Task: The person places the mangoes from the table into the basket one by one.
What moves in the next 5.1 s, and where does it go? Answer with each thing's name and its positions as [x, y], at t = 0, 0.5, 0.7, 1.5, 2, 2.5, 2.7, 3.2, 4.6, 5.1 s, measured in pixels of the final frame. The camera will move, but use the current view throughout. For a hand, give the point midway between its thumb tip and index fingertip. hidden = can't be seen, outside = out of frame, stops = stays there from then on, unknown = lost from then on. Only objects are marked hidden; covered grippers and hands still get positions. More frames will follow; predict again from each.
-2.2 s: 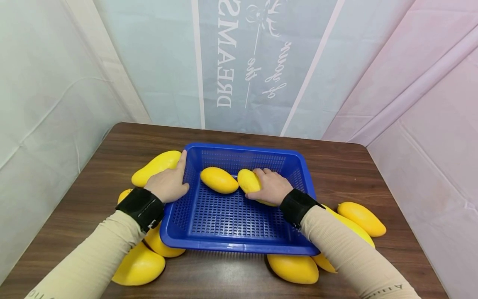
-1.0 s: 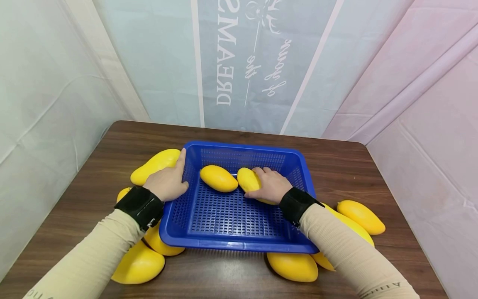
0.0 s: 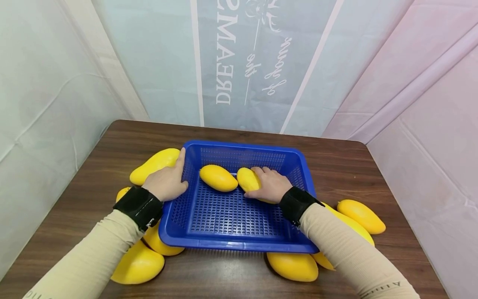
right hand: [251, 183] [251, 181] [251, 180] [257, 173] [267, 171] [276, 171] [284, 171] [308, 173] [352, 198] [357, 205]

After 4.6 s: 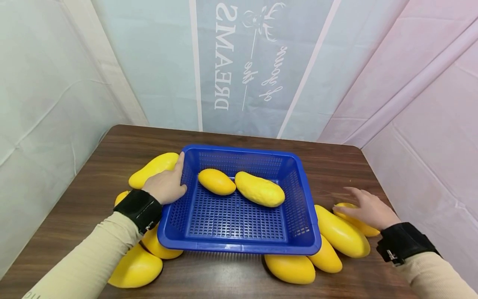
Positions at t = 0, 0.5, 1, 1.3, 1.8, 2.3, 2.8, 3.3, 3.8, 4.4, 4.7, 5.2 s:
small orange-yellow mango: [357, 219] [357, 219] [357, 219] [357, 219] [357, 219] [358, 219] [356, 218] [358, 219] [359, 216] [359, 205] [356, 201] [346, 197]
right hand: [347, 201] [352, 207] [352, 208] [351, 208] [351, 208] [352, 209] [352, 208] [353, 209] [358, 204] [358, 194] [356, 189] [347, 185]

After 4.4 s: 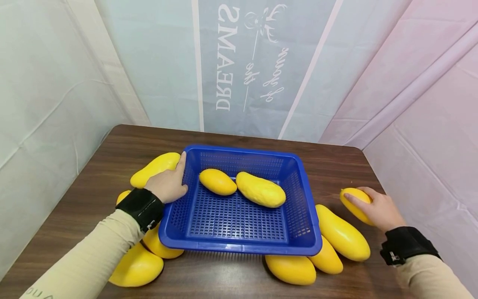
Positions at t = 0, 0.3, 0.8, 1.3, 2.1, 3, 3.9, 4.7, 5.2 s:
small orange-yellow mango: [359, 206] [357, 201] [349, 198] [344, 196] [332, 195] [305, 184] [287, 167] [273, 163] [266, 166]
right hand: [359, 195] [357, 190] [348, 186] [342, 186] [327, 186] [299, 177] [281, 159] [267, 154] [261, 159]

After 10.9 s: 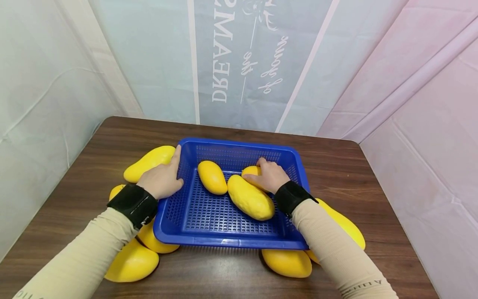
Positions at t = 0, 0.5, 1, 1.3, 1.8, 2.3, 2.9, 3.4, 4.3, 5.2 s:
right hand: [255, 172] [254, 172] [254, 171] [253, 171] [253, 171] [254, 169] [256, 166] [262, 163] [285, 169] [319, 189]

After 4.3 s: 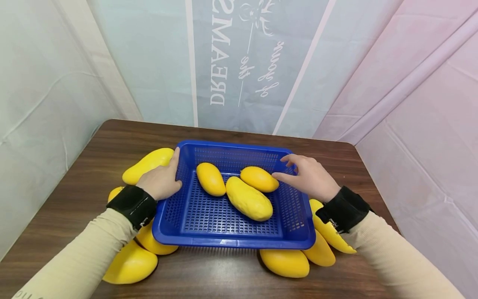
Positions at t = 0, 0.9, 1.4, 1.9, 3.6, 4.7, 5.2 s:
long smooth yellow mango: [333, 230] [333, 230] [333, 230] [333, 230] [334, 227] [334, 222] [335, 211]
right hand: [282, 170] [315, 189] [322, 196] [324, 205] [325, 215] [328, 210] [330, 199]

